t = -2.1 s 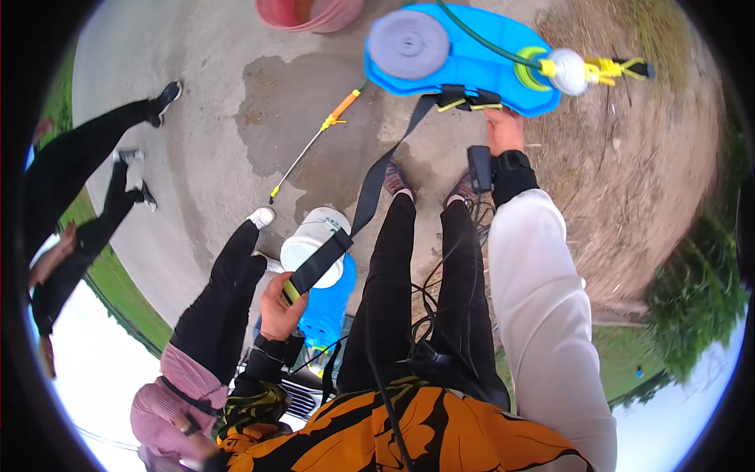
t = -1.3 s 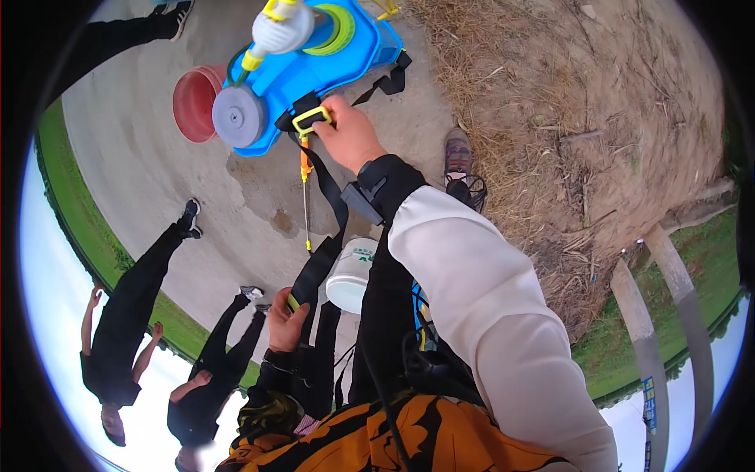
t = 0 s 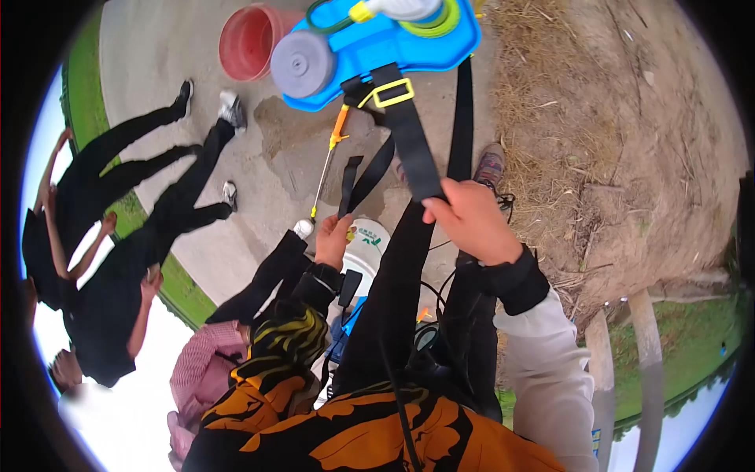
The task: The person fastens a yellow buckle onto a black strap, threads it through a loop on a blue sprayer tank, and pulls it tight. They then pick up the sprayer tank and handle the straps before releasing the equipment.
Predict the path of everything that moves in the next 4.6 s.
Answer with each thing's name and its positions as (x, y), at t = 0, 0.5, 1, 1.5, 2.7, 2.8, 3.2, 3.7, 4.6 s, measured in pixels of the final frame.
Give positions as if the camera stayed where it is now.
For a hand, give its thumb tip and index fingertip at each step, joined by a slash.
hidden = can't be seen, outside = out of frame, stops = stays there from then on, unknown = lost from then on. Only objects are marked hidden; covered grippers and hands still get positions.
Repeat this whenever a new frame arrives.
blue backpack sprayer tank: (375, 47) (375, 47) (375, 47) (391, 40) (398, 36) (399, 33) (395, 16) (398, 14) (352, 40)
black strap with yellow buckle: (363, 186) (390, 177) (404, 108) stops
black strap with yellow buckle: (422, 171) (429, 172) (424, 176) (433, 150) (460, 68) (457, 68) (446, 70) (419, 112) (342, 210)
left hand: (349, 218)/(346, 217) (362, 228)/(355, 221) (378, 152)/(353, 119) (407, 79)/(392, 36) (380, 54)/(374, 21) (376, 49)/(372, 17) (366, 28)/outside (369, 27)/outside (318, 194)/(316, 171)
right hand: (429, 204)/(438, 204) (437, 200)/(438, 200) (428, 206)/(436, 207) (437, 166)/(442, 153) (471, 63)/(482, 59) (469, 59)/(480, 55) (463, 57)/(470, 55) (441, 122)/(440, 120) (382, 258)/(373, 212)

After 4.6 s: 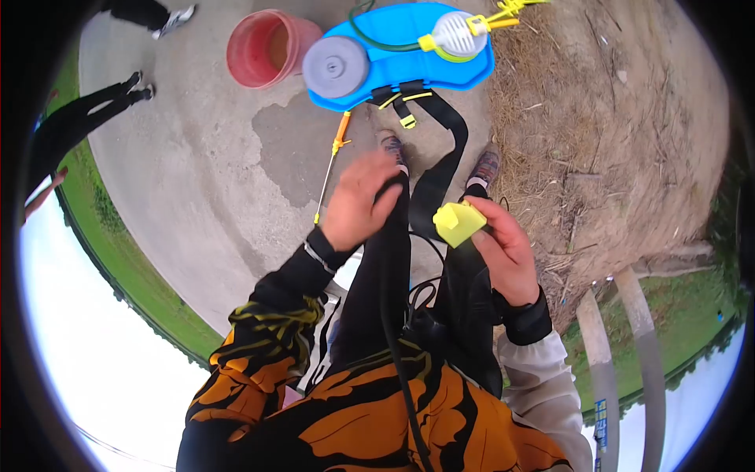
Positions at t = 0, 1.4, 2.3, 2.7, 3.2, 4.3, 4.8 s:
black strap with yellow buckle: (439, 201) hidden outside outside outside outside outside

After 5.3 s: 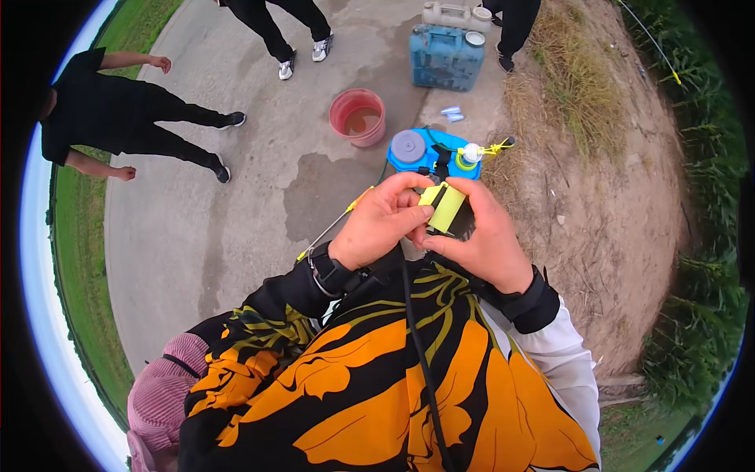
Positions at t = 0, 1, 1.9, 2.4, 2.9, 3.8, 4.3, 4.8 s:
black strap with yellow buckle: (446, 210) (411, 224) (421, 207) (422, 194) (423, 197) (417, 200) (418, 216) (416, 224)
left hand: (426, 211)/(435, 186) (398, 248)/(411, 209) (397, 218)/(406, 188) (409, 199)/(411, 185) (403, 205)/(407, 185) (404, 221)/(413, 180) (401, 238)/(413, 196) (401, 244)/(412, 200)
right hand: (434, 238)/(451, 182) (410, 244)/(416, 212) (427, 233)/(430, 194) (433, 207)/(425, 195) (426, 209)/(421, 197) (414, 223)/(416, 180) (414, 239)/(419, 208) (415, 248)/(418, 214)

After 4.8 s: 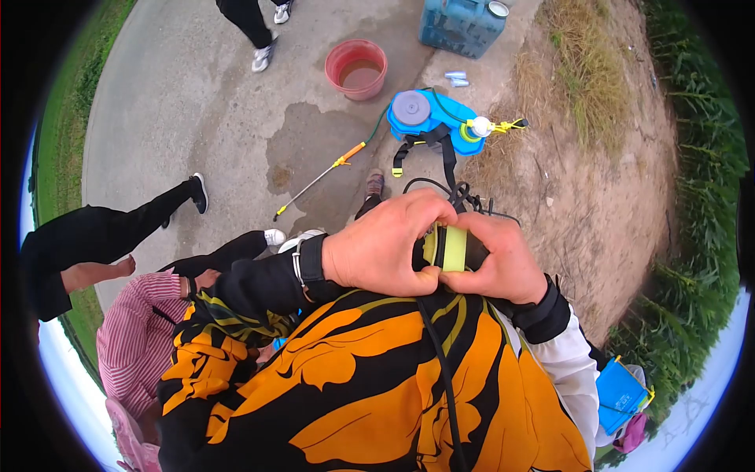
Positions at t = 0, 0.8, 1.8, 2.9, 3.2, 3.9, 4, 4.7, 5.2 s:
black strap with yellow buckle: (451, 245) (457, 241) (451, 232) (457, 228) (458, 228) (449, 247) (449, 246) (436, 237) (423, 244)
left hand: (431, 267)/(453, 221) (435, 259)/(445, 230) (432, 237)/(436, 226) (427, 229)/(437, 217) (428, 240)/(437, 230) (434, 273)/(449, 223) (433, 269)/(448, 220) (390, 251)/(412, 203) (403, 261)/(428, 227)
right hand: (445, 271)/(452, 230) (449, 272)/(451, 228) (462, 234)/(457, 239) (467, 255)/(466, 231) (464, 257)/(460, 213) (450, 275)/(455, 226) (449, 273)/(457, 226) (460, 276)/(470, 226) (441, 272)/(441, 255)

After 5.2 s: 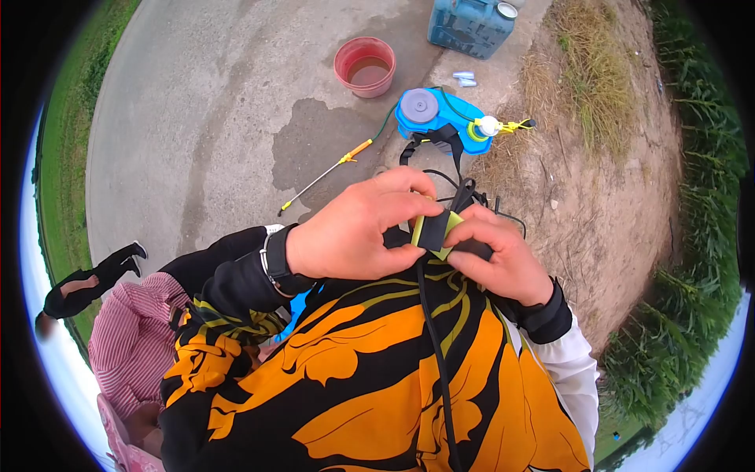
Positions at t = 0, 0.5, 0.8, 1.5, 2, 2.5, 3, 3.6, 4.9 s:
black strap with yellow buckle: (436, 231) (450, 237) (454, 232) (469, 226) (467, 233) (435, 221) (438, 229) (459, 235) (422, 237)
left hand: (416, 248)/(443, 213) (433, 253)/(461, 222) (428, 248)/(455, 213) (418, 240)/(439, 199) (429, 258)/(446, 217) (412, 249)/(421, 219) (403, 245)/(407, 233) (418, 241)/(443, 243) (407, 228)/(400, 230)
right hand: (453, 261)/(453, 244) (457, 245)/(462, 244) (468, 240)/(476, 247) (523, 234)/(521, 245) (450, 267)/(449, 204) (447, 257)/(444, 211) (463, 257)/(458, 214) (460, 259)/(455, 216) (422, 260)/(431, 220)

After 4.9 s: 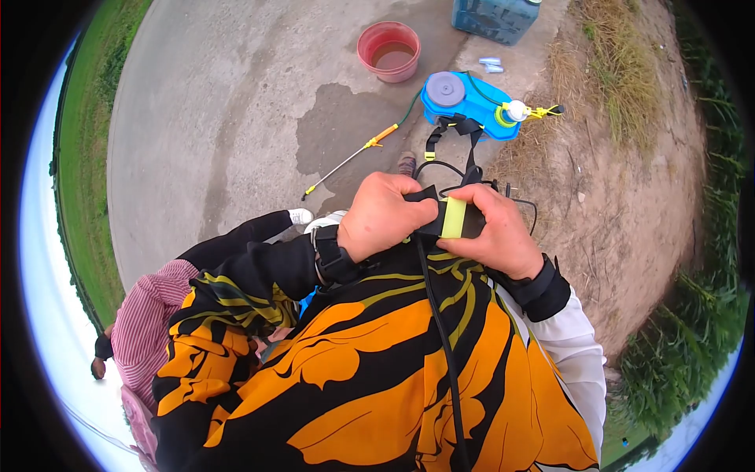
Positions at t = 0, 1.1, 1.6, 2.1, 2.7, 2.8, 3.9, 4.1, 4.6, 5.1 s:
black strap with yellow buckle: (446, 217) (467, 210) (472, 210) (471, 209) (480, 183) (482, 179) (480, 169) (474, 170) stops
left hand: (431, 206)/(422, 209) (459, 195)/(453, 182) (457, 202)/(452, 203) (460, 201)/(455, 202) (459, 213)/(461, 158) (464, 211)/(467, 151) (447, 180)/(458, 142) (435, 178)/(445, 141) (440, 183)/(454, 151) (442, 183)/(457, 156)
right hand: (446, 242)/(456, 199) (469, 236)/(471, 189) (476, 236)/(475, 186) (495, 210)/(507, 192) (509, 184)/(503, 190) (511, 181)/(504, 185) (523, 165)/(525, 172) (520, 168)/(522, 175) (536, 182)/(540, 189) (512, 202)/(510, 187)

